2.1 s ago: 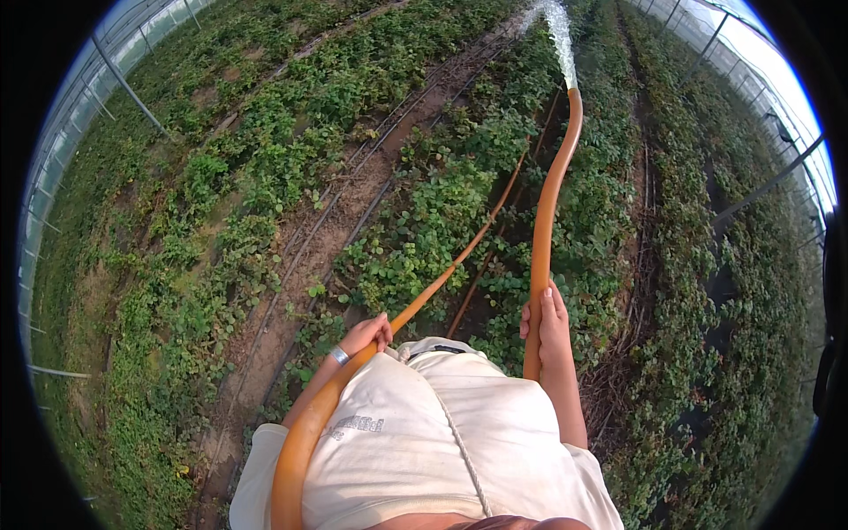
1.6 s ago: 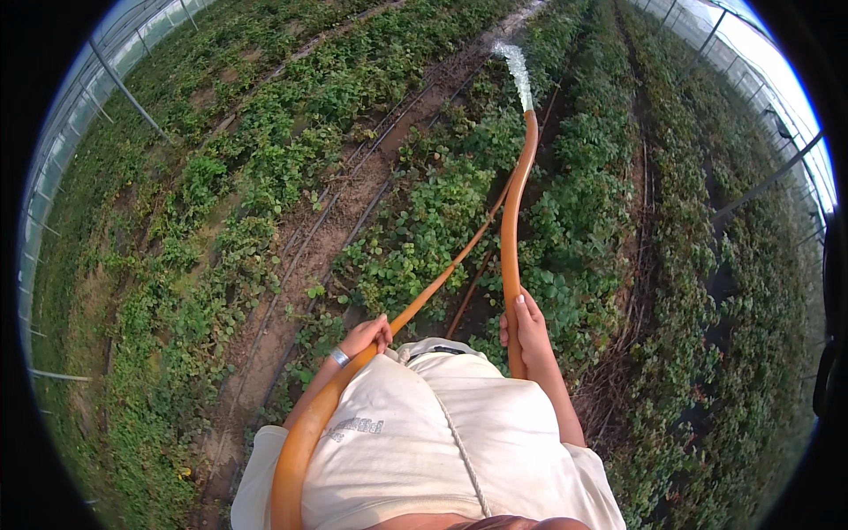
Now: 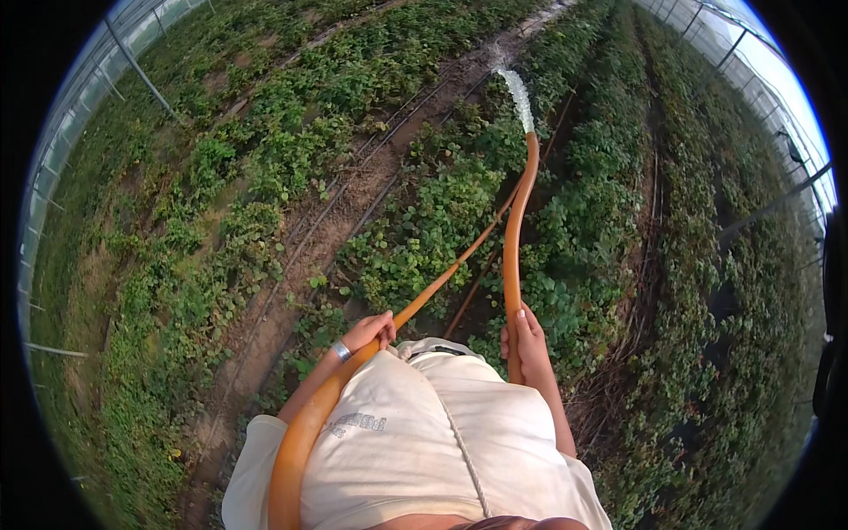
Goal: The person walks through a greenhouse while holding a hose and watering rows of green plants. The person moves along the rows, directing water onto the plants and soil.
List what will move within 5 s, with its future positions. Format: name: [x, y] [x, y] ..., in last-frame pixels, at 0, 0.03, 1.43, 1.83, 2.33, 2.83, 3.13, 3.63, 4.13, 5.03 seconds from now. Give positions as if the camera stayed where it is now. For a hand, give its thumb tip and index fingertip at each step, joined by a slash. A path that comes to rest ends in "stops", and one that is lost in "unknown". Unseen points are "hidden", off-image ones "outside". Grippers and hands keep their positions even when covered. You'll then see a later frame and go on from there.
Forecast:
orange garden hose: [511, 252] [510, 251] [553, 231] [575, 221] [589, 208] [516, 235] [477, 249] [463, 278] [499, 271] [458, 291]
left hand: [387, 311]/[392, 337] [387, 311]/[392, 337] [388, 312]/[393, 338] [389, 312]/[395, 338] [389, 312]/[395, 337] [388, 313]/[392, 339] [387, 315]/[391, 341] [388, 319]/[391, 344] [391, 320]/[394, 345] [392, 327]/[396, 352]
right hand: [519, 309]/[512, 297] [519, 310]/[512, 298] [558, 293]/[552, 280] [578, 284]/[570, 270] [590, 278]/[581, 260] [526, 295]/[520, 282] [496, 312]/[491, 301] [487, 334]/[481, 324] [512, 329]/[507, 320] [485, 343]/[479, 336]

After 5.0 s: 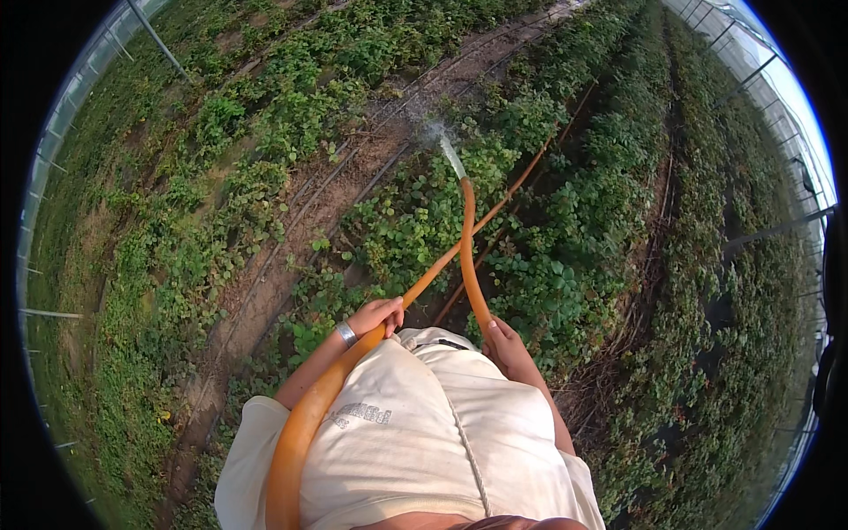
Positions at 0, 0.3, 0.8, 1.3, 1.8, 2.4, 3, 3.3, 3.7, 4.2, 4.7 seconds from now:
orange garden hose: [468, 265] [505, 250] [489, 239] [450, 254] [588, 259] [652, 361] [705, 359] [718, 368] [719, 374] [712, 377] [686, 392]
left hand: [397, 297]/[398, 323] [400, 297]/[401, 322] [403, 297]/[403, 322] [400, 298]/[401, 322] [401, 288]/[400, 315] [432, 298]/[430, 324] [432, 310]/[437, 338] [436, 323]/[440, 350] [441, 325]/[443, 353] [445, 325]/[445, 352] [450, 327]/[449, 354]
right hand: [490, 322]/[484, 313] [522, 310]/[515, 299] [509, 300]/[502, 288] [483, 313]/[475, 303] [587, 331]/[581, 315] [629, 395]/[629, 387] [679, 393]/[680, 382] [691, 398]/[693, 387] [691, 406]/[692, 393] [681, 412]/[683, 400] [656, 425]/[658, 416]

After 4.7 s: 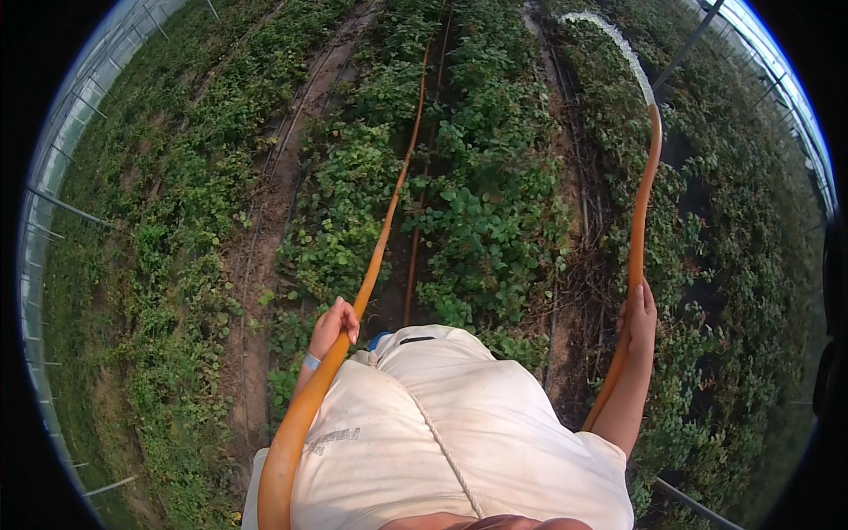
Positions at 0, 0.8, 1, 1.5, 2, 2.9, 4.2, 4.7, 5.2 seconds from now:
orange garden hose: [637, 225] [622, 242] [630, 231] [639, 221] [630, 243] [608, 289] [601, 190] [611, 184] [589, 281]
left hand: [335, 297]/[349, 322] [343, 294]/[356, 319] [341, 294]/[357, 319] [341, 292]/[357, 316] [346, 290]/[358, 314] [351, 288]/[362, 313] [343, 294]/[358, 319] [344, 296]/[358, 321] [330, 294]/[340, 320]
right hand: [639, 285]/[639, 275] [627, 303]/[626, 293] [634, 295]/[633, 284] [642, 286]/[641, 275] [632, 306]/[631, 295] [610, 339]/[610, 331] [603, 255]/[600, 243] [610, 250]/[606, 237] [580, 340]/[581, 329]

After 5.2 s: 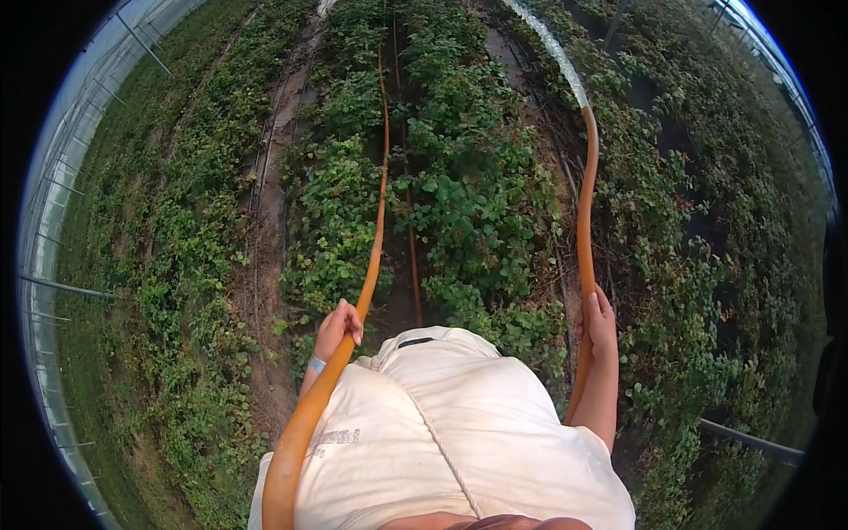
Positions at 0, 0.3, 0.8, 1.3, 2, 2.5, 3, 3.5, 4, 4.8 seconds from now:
orange garden hose: [584, 232] [570, 335] [547, 454] [576, 498] outside outside outside outside outside outside
left hand: [338, 299]/[353, 323] [320, 316]/[332, 340] [295, 360]/[308, 381] [359, 481]/[367, 489] outside outside outside outside stops
right hand: [591, 293]/[590, 283] [573, 383]/[576, 372] [552, 478]/[557, 467] [578, 509]/[583, 496] outside outside outside outside outside outside

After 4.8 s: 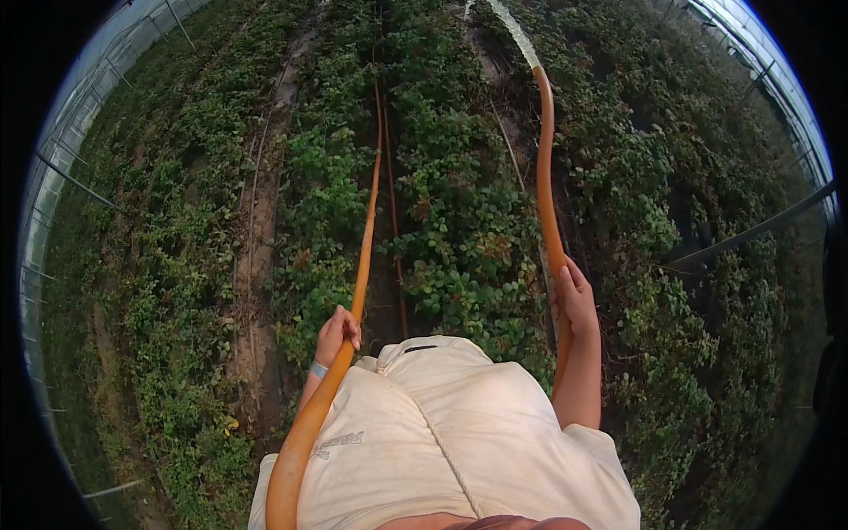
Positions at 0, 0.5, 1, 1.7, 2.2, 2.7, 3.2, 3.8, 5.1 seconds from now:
orange garden hose: [545, 201] [537, 250] [539, 316] [508, 473] [546, 512] outside outside outside outside
left hand: [337, 306]/[351, 329] [341, 307]/[354, 330] [343, 307]/[352, 331] [309, 399]/[317, 415] [366, 513]/[373, 522] outside outside outside outside
right hand: [561, 267]/[559, 255] [553, 308]/[550, 298] [547, 372]/[546, 362] [508, 501]/[513, 489] [547, 528]/[550, 516] outside outside outside outside

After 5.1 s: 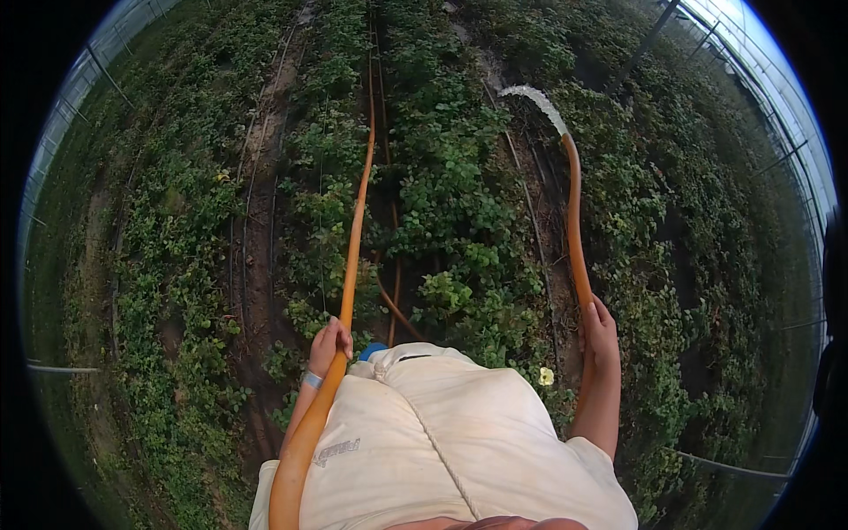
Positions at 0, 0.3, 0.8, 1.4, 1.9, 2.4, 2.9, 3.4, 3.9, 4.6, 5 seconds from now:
orange garden hose: [575, 246] [603, 209] [620, 162] [618, 190] [594, 280] [597, 324] [606, 309] [604, 310] [608, 292] [575, 315] [571, 301]
left hand: [330, 317]/[342, 339] [336, 396]/[354, 416] [342, 433]/[366, 448] [343, 415]/[367, 432] [339, 373]/[357, 395] [338, 352]/[351, 376] [340, 355]/[354, 379] [340, 358]/[354, 382] stops
right hand: [590, 303]/[588, 292] [616, 262]/[612, 252] [627, 213]/[622, 203] [621, 239]/[615, 229] [597, 328]/[594, 319] [595, 371]/[593, 363] [605, 360]/[603, 350] [605, 360]/[602, 351] [611, 345]/[608, 335] [581, 365]/[578, 357] [578, 353]/[574, 344]

